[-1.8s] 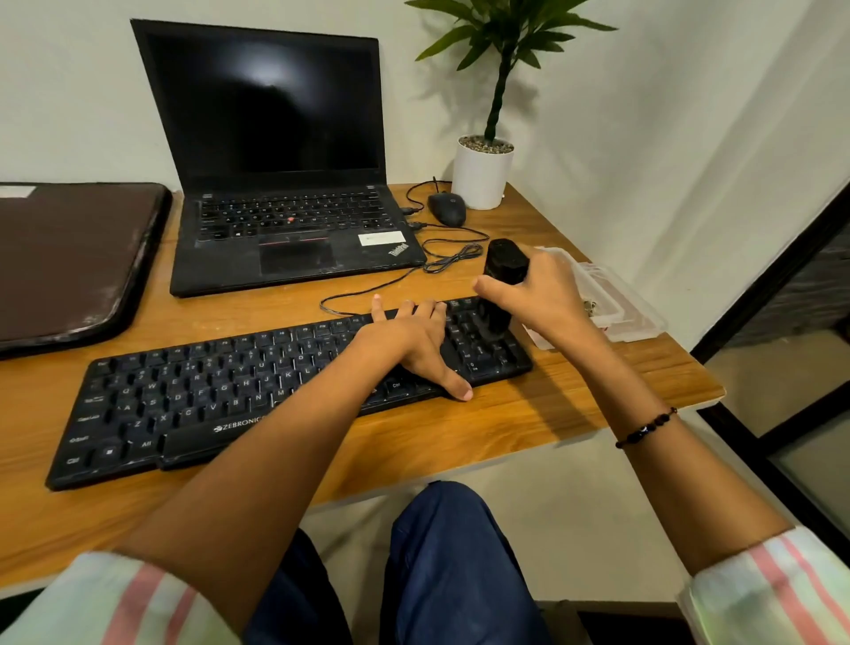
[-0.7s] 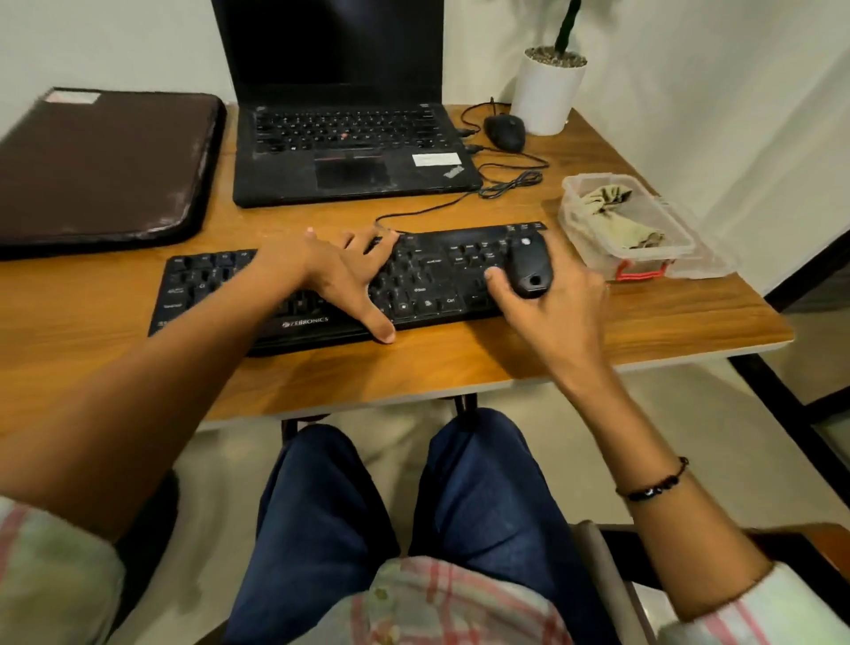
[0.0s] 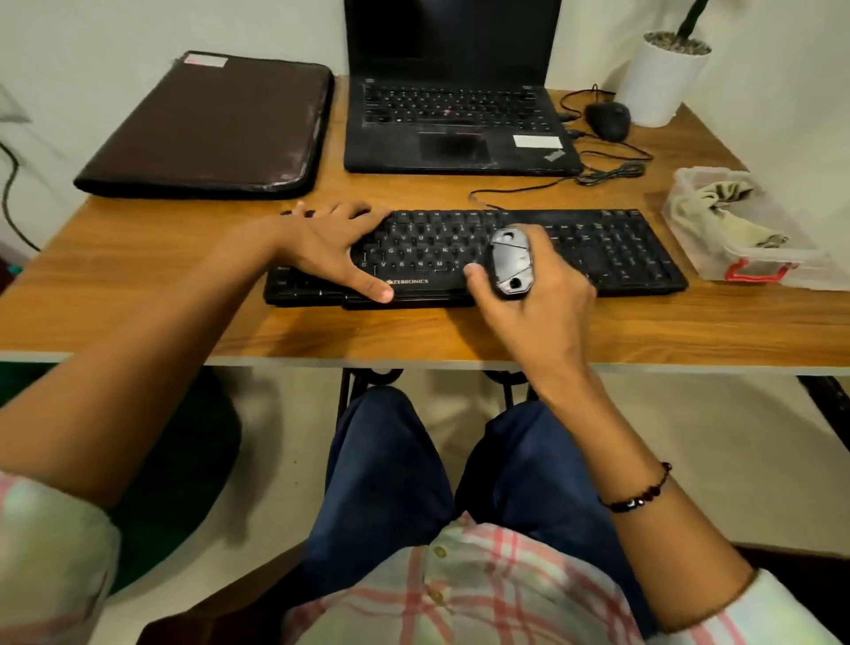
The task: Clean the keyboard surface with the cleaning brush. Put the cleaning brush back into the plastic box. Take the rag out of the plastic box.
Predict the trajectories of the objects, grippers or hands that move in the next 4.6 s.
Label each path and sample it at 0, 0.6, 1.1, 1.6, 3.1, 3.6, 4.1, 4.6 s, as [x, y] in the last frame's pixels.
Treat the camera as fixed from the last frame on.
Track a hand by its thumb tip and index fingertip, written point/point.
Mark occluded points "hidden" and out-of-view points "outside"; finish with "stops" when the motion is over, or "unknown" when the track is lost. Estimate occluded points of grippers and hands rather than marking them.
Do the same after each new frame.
black cleaning brush: [510, 261] [441, 265] [464, 282] [557, 283] [628, 320] stops
beige rag: [726, 217] [726, 217] [726, 217] [726, 217] [717, 230] [710, 223] [657, 166] [427, 250]
left hand: [391, 299]/[390, 207] [324, 212]/[324, 201] [301, 194]/[313, 212] [513, 302]/[501, 217] [733, 235]/[729, 210] [712, 233]/[725, 211] [631, 129]/[635, 136] [405, 211]/[409, 178]
right hand: [472, 255]/[502, 234] [399, 257]/[427, 238] [430, 276]/[451, 251] [590, 271]/[559, 271] [718, 199]/[718, 196] [697, 195]/[709, 195] [670, 129]/[680, 102] [415, 209]/[405, 206]

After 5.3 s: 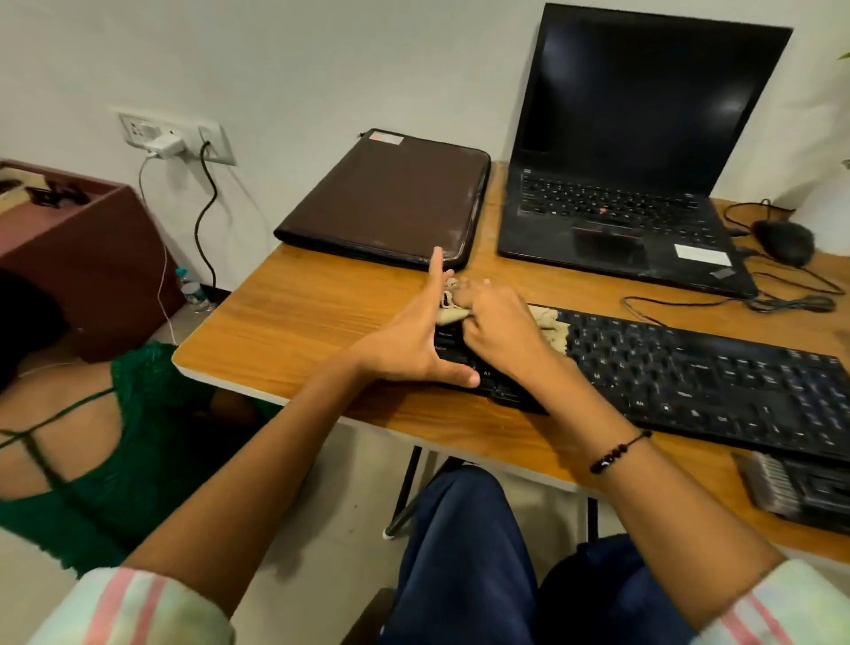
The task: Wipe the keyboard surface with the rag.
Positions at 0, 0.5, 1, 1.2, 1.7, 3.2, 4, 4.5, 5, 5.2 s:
beige rag: [511, 321] [525, 318] [525, 309] [512, 332] [567, 328] [521, 375] [523, 380] [575, 362] [641, 370] [544, 351]
left hand: [484, 379]/[436, 244] [480, 393]/[460, 247] [482, 394]/[461, 245] [478, 390]/[455, 243] [481, 393]/[460, 247] [476, 388]/[463, 252] [476, 389]/[466, 259] [509, 406]/[515, 265] [523, 400]/[523, 271] [520, 402]/[505, 267]
right hand: [480, 314]/[456, 314] [485, 316]/[455, 303] [527, 302]/[497, 269] [481, 326]/[444, 287] [574, 324]/[540, 283] [502, 378]/[478, 328] [496, 391]/[465, 346] [558, 358]/[532, 308] [648, 372]/[622, 332] [537, 345]/[515, 304]

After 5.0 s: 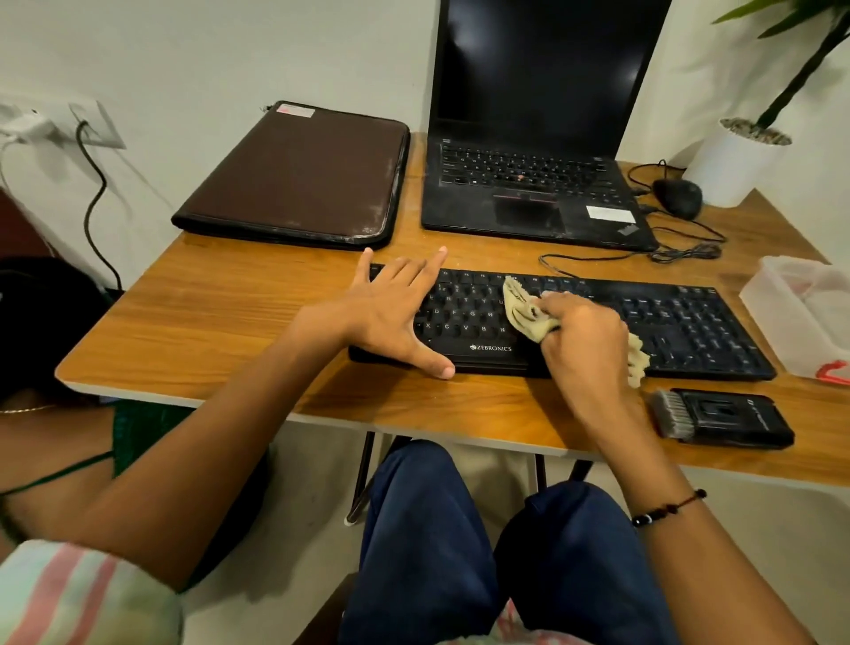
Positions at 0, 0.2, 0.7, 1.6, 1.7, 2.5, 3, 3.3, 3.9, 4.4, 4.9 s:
beige rag: [558, 326] [465, 317] [601, 322] [463, 297] [464, 304] [478, 295] [490, 281] [526, 282] [529, 287] [530, 289] [540, 281]
left hand: [454, 368]/[444, 242] [451, 371]/[425, 239] [438, 373]/[424, 248] [434, 374]/[413, 243] [430, 371]/[409, 244] [431, 370]/[410, 242] [467, 371]/[446, 269] [465, 369]/[441, 253] [467, 368]/[439, 252] [502, 376]/[481, 257] [518, 374]/[498, 266]
right hand: [565, 327]/[541, 292] [462, 313]/[438, 274] [609, 321]/[584, 289] [459, 289]/[438, 253] [418, 299]/[402, 251] [483, 291]/[457, 268] [458, 263]/[439, 250] [531, 276]/[502, 255] [537, 289]/[506, 258] [510, 284]/[487, 266] [538, 270]/[516, 248]

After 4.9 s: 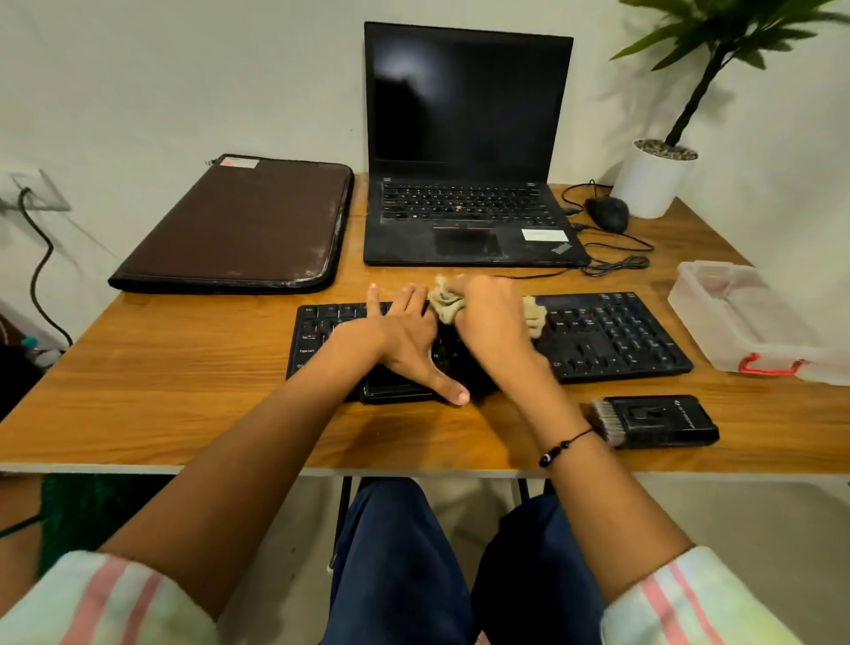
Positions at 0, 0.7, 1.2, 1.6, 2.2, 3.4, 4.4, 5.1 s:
beige rag: [475, 307] [500, 348] [505, 353] [577, 293] [536, 307] [551, 301] [541, 307] [562, 325]
left hand: [461, 400]/[437, 296] [460, 398]/[439, 289] [460, 399]/[439, 288] [474, 394]/[455, 281] [541, 387]/[508, 282] [543, 388]/[509, 287] [543, 385]/[510, 289] [566, 383]/[529, 285]
right hand: [471, 297]/[451, 278] [489, 359]/[465, 324] [490, 364]/[463, 342] [594, 285]/[572, 263] [552, 300]/[540, 285] [572, 285]/[558, 288] [561, 305]/[552, 295] [587, 321]/[558, 318]

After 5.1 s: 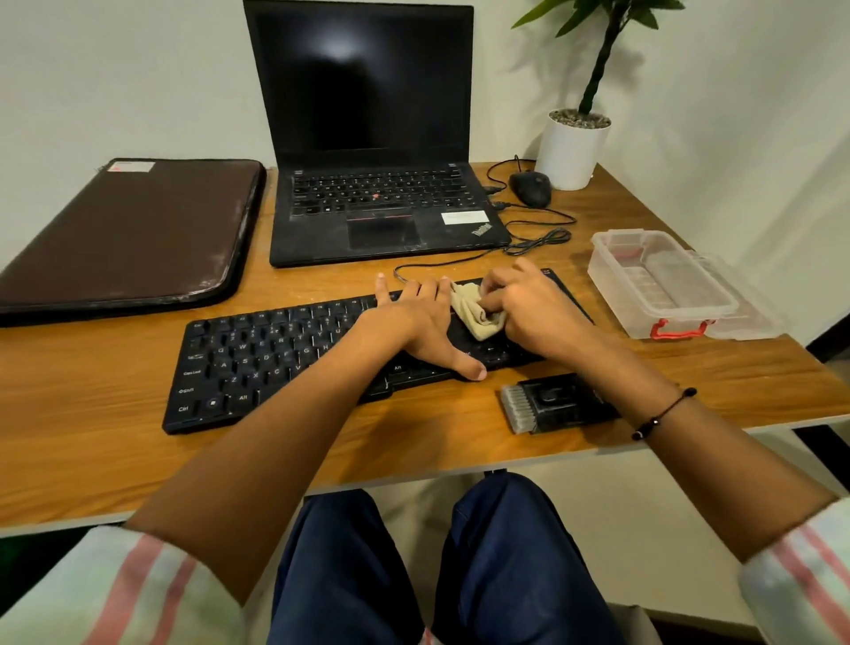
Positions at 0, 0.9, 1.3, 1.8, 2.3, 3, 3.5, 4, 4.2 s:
beige rag: [478, 311] [500, 333] [536, 335] [547, 297] [523, 282] [548, 284] [549, 298] [557, 306] [531, 310]
left hand: [482, 371]/[444, 273] [487, 381]/[456, 271] [486, 379]/[456, 271] [488, 375]/[460, 267] [515, 368]/[482, 267] [516, 368]/[490, 273] [517, 368]/[490, 272] [517, 367]/[490, 271] [514, 368]/[486, 277]
right hand: [501, 304]/[474, 304] [519, 319]/[484, 329] [551, 322]/[528, 333] [559, 276]/[537, 266] [545, 276]/[535, 263] [563, 271]/[554, 258] [569, 287]/[561, 272] [569, 305]/[551, 277] [546, 303]/[520, 270]

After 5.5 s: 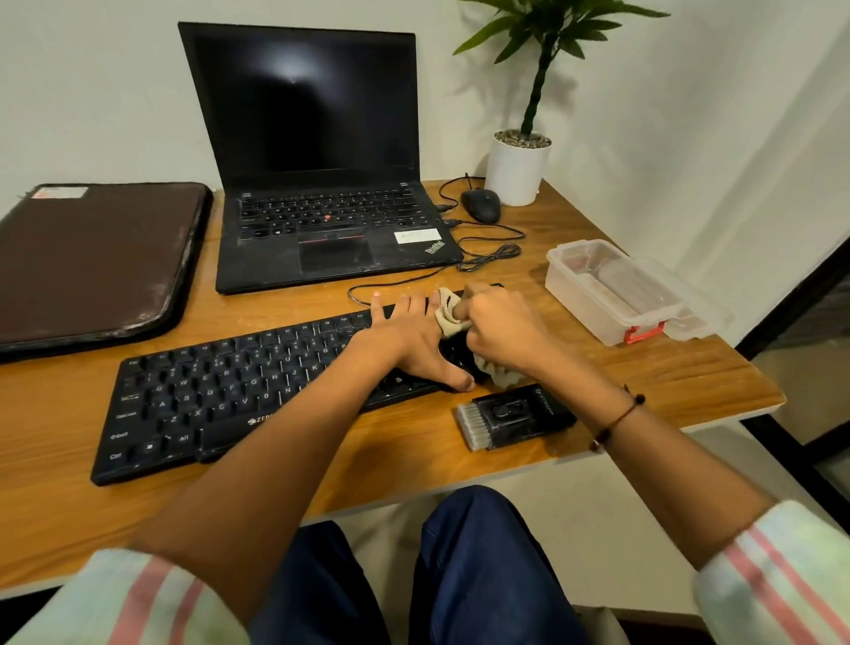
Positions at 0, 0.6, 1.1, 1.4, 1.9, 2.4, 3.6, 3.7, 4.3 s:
beige rag: [464, 324] [466, 334] [484, 342] [436, 300] [377, 335] [283, 364] [117, 379] [187, 351] [158, 392]
left hand: [473, 384]/[436, 289] [428, 396]/[392, 289] [431, 396]/[389, 291] [389, 413]/[360, 293] [384, 415]/[356, 310] [234, 459]/[241, 321] [77, 335]/[128, 340] [104, 339]/[142, 329] [108, 341]/[134, 326]
right hand: [478, 324]/[461, 329] [503, 331]/[476, 346] [511, 331]/[470, 345] [450, 281]/[414, 270] [385, 338]/[375, 336] [298, 385]/[305, 353] [122, 356]/[139, 334] [203, 337]/[217, 323] [167, 396]/[160, 397]

